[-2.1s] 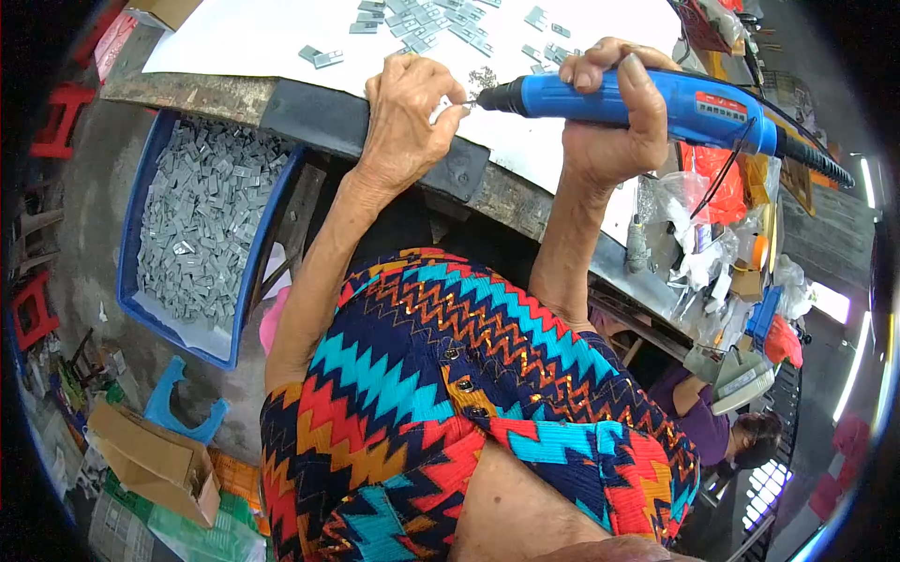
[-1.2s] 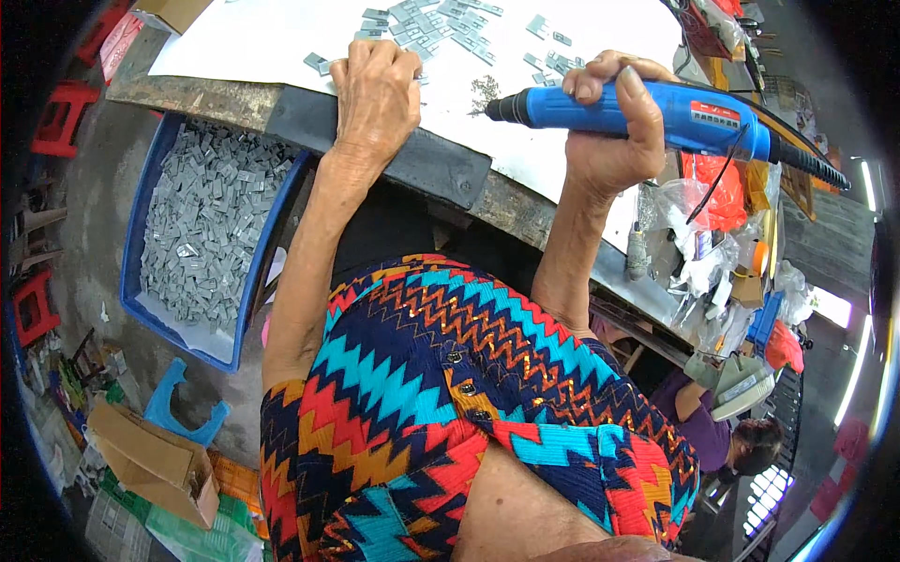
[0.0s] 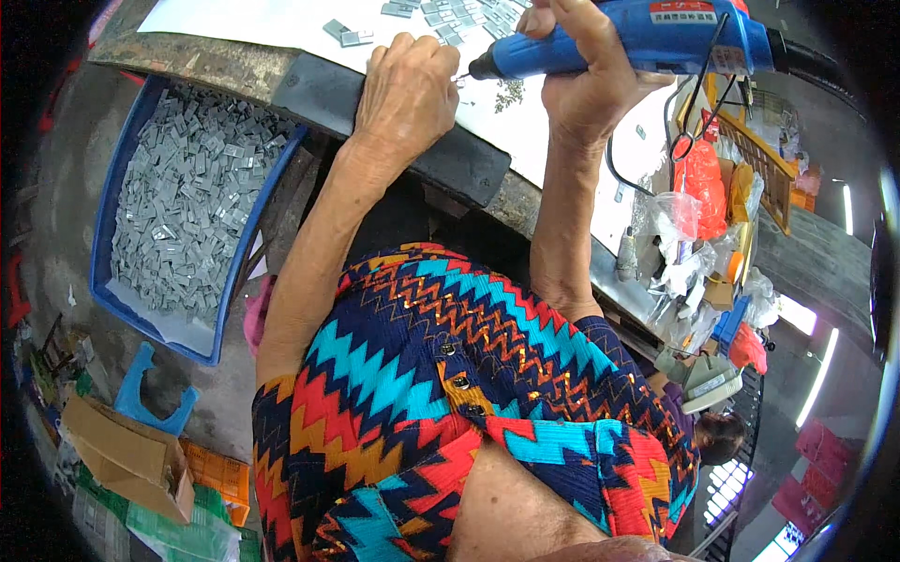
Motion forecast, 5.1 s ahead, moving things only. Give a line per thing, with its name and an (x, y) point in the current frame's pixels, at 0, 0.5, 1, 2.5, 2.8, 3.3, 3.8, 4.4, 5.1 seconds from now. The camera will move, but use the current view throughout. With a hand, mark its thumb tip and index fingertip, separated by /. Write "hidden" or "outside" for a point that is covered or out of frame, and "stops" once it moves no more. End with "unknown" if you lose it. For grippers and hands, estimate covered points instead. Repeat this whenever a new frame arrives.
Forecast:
blue electric screwdriver: (633, 38) (628, 37) (617, 33) (684, 103) (670, 113) (667, 117) (669, 125) (685, 145) (688, 156)
small grey metal plate: (457, 83) (458, 82) hidden (457, 82) (454, 79) (440, 63) (365, 31) (349, 18) (349, 18)
left hand: (442, 81)/(447, 71) (442, 79)/(446, 71) (445, 80)/(445, 73) (453, 81)/(447, 69) (448, 79)/(443, 68) (439, 66)/(438, 51) (366, 34)/(372, 15) (476, 110)/(477, 96) (483, 107)/(478, 98)
right hand: outside outside outside (634, 59)/(654, 33) (621, 73)/(640, 53) (630, 86)/(639, 61) (641, 100)/(650, 68) (661, 123)/(675, 85) (696, 141)/(707, 106)

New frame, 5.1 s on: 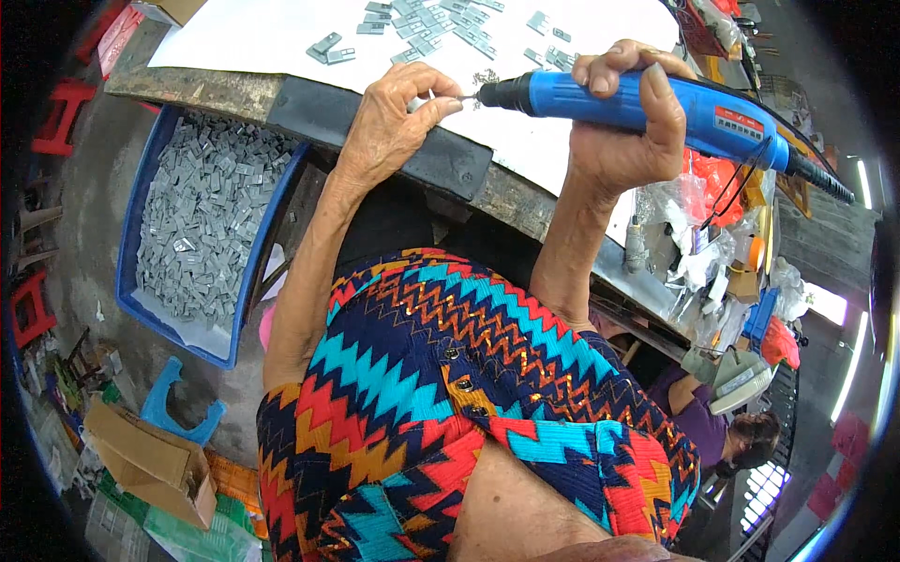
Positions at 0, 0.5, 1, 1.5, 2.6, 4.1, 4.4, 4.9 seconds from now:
blue electric screwdriver: (654, 112) (661, 112) (661, 108) (617, 39) (574, 16) (615, 32) (640, 83) (635, 92)
small grey metal plate: (406, 56) (409, 57) (412, 57) (437, 84) (439, 84) hidden (428, 81) (416, 77)
left hand: (459, 107)/(455, 99) (436, 90)/(442, 70) (401, 59)/(399, 50) (428, 81)/(432, 73) (434, 86)/(435, 75) (438, 82)/(434, 78) (431, 81)/(425, 72) (390, 70)/(408, 48)
right hand: (659, 95)/(662, 57) (662, 95)/(667, 57) (639, 80)/(643, 44) (569, 4)/outside outside (522, 4)/outside (588, 51)/(606, 26) (591, 55)/(608, 38)

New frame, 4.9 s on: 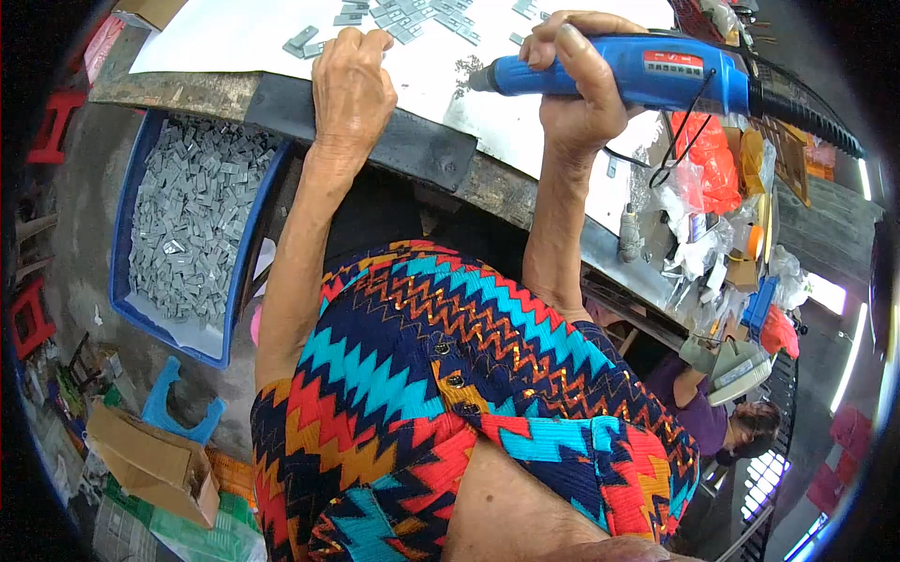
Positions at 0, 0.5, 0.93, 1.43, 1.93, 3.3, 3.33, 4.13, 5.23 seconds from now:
blue electric screwdriver: (622, 73) (615, 63) (625, 69) (642, 77) (669, 98) (671, 119) (671, 120) (682, 128) (669, 113)
small grey metal plate: (383, 68) (369, 64) (357, 60) (357, 60) (357, 60) (357, 60) (357, 60) (357, 60) (264, 32)
left hand: (368, 62)/(386, 39) (377, 64)/(396, 43) (436, 85)/(442, 68) (444, 85)/(438, 75) (458, 84)/(454, 72) (434, 78)/(453, 78) (433, 78)/(453, 78) (435, 79)/(462, 74) (259, 41)/(261, 26)
right hand: (572, 36)/(590, 17) (565, 28)/(582, 7) (587, 35)/(602, 11) (616, 54)/(619, 18) (688, 94)/(696, 49) (686, 118)/(705, 62) (685, 117)/(704, 61) (699, 132)/(720, 67) (649, 94)/(672, 56)

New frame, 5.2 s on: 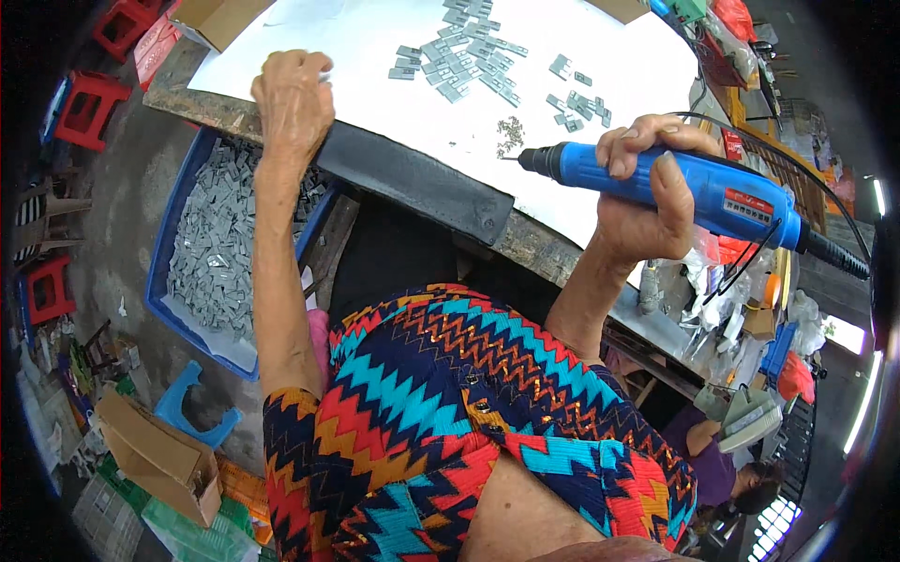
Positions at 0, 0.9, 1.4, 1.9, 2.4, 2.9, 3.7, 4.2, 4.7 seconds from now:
blue electric screwdriver: (678, 185) (669, 180) (659, 173) (644, 126) (594, 77) (579, 71) (563, 65) (557, 67) (573, 95)
small grey metal plate: (323, 76) (308, 88) stops
small grey metal plate: (402, 73) (402, 73) (442, 117) (459, 131) (459, 133) (459, 133) (460, 132) hidden hidden
left hand: (316, 81)/(318, 67) (417, 103)/(430, 82) (427, 117)/(429, 105) (450, 128)/(449, 119) (450, 128)/(450, 123) (450, 132)/(452, 122) (453, 131)/(453, 122) stops
right hand: (662, 169)/(683, 132) (648, 156)/(662, 124) (631, 144)/(642, 117) (616, 104)/(615, 66) (541, 47)/(550, 31) (523, 44)/(533, 32) (493, 48)/(502, 42) (474, 65)/(504, 37) (475, 96)/(516, 60)

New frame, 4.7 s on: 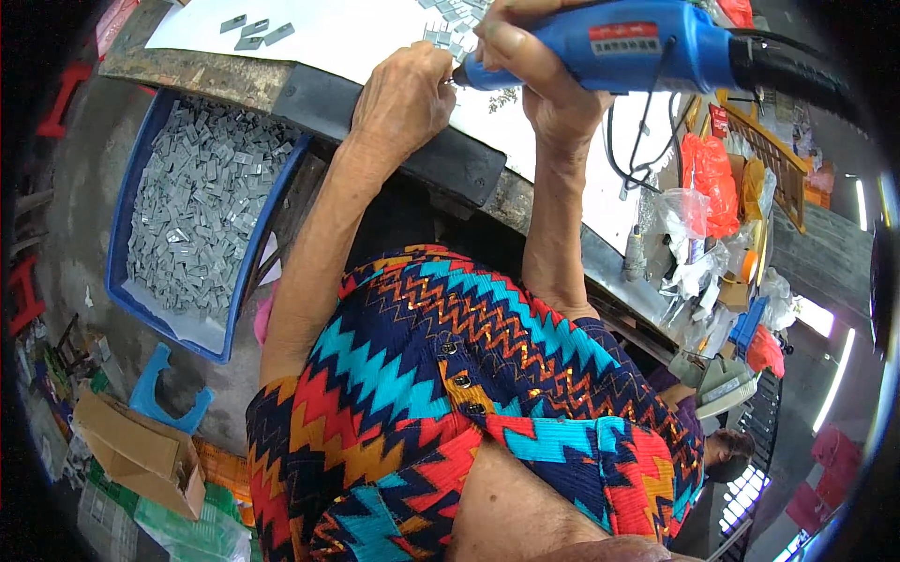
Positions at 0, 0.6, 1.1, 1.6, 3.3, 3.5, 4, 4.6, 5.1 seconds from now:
blue electric screwdriver: (598, 51) (659, 63) (648, 88) (654, 99) (663, 115) (664, 114) (664, 116) (652, 65) (596, 21)
small grey metal plate: hidden hidden (434, 75) hidden hidden hidden hidden (369, 36) (369, 36)
small grey metal plate: hidden hidden hidden hidden (428, 46) (428, 46) (427, 48) (447, 78) (444, 81)
left hand: (444, 83)/(440, 76) (440, 80)/(436, 72) (424, 76)/(422, 65) (409, 69)/(421, 48) (436, 81)/(436, 69) (406, 67)/(408, 56) (412, 49)/(411, 39) (434, 75)/(436, 67) (437, 77)/(440, 65)
right hand: (485, 38)/(536, 5) (597, 24)/outside (602, 51)/(616, 29) (618, 63)/(633, 41) (655, 93)/(662, 61) (652, 94)/(660, 62) (647, 94)/(654, 60) (609, 29)/(619, 6) outside

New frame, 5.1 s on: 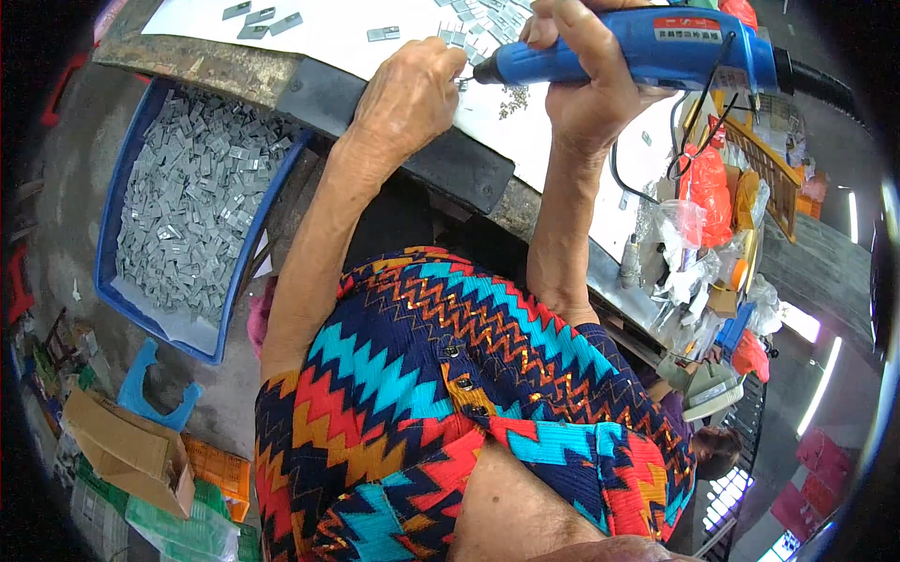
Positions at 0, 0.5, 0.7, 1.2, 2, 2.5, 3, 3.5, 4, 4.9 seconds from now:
blue electric screwdriver: (636, 49) (627, 44) (637, 49) (640, 66) (678, 123) (708, 158) (716, 187) (712, 186) (712, 184) (674, 77)
left hand: (452, 79)/(457, 67) (450, 79)/(457, 69) (451, 78)/(459, 68) (448, 81)/(466, 64) (447, 81)/(458, 67) (488, 101)/(485, 87) (483, 98)/(502, 99) (481, 95)/(499, 101) (480, 94)/(504, 102) (453, 80)/(453, 67)
right hand: (585, 8)/outside (569, 5)/outside (574, 6)/outside (580, 24)/(602, 9) (638, 86)/(652, 54) (701, 138)/(717, 97) (747, 197)/(768, 156) (742, 194)/(763, 152) (743, 193)/(762, 152) (624, 26)/(637, 15)

